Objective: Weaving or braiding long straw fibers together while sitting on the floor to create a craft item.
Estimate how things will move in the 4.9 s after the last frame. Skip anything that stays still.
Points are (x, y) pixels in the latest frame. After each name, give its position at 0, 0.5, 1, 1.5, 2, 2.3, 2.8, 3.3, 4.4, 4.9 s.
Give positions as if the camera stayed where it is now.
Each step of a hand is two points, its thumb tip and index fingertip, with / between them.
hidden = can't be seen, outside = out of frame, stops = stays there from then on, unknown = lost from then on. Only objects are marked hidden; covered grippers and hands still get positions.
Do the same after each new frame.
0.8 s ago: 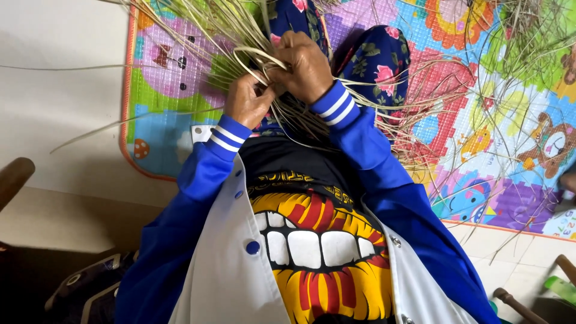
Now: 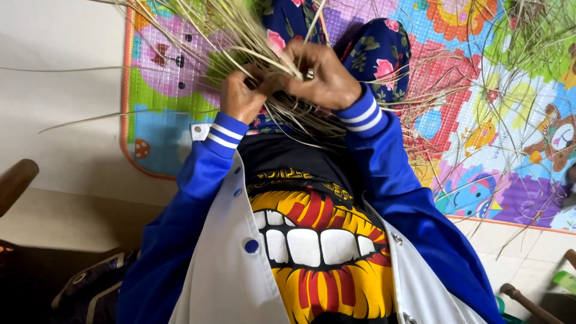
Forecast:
partly woven bundle of straw fibers: (273, 81) (272, 77) (275, 79) (276, 80) (281, 79) (282, 78) (277, 81) (281, 81) (277, 95) (283, 91)
left hand: (278, 86)/(269, 81) (270, 82)/(270, 80) (269, 81)/(263, 80) (269, 83)/(268, 81) (269, 79)/(268, 81) (276, 76)/(267, 80) (273, 75)/(270, 74) (277, 78)/(278, 72) (253, 42)/(248, 45) (183, 43)/(198, 55)
right hand: (281, 81)/(284, 73) (278, 79)/(281, 65) (280, 83)/(290, 78) (282, 85)/(281, 79) (322, 38)/(324, 20) (315, 39)/outside (328, 62)/(341, 40) (274, 105)/(287, 72) (296, 122)/(300, 124) (285, 142)/(303, 112)

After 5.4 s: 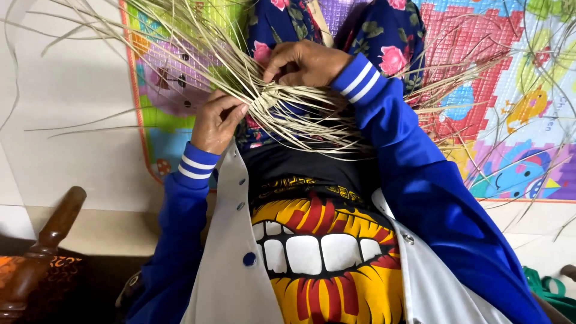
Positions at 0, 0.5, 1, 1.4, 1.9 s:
right hand: (283, 84)/(265, 81) (280, 99)/(263, 87) (272, 96)/(263, 91) stops

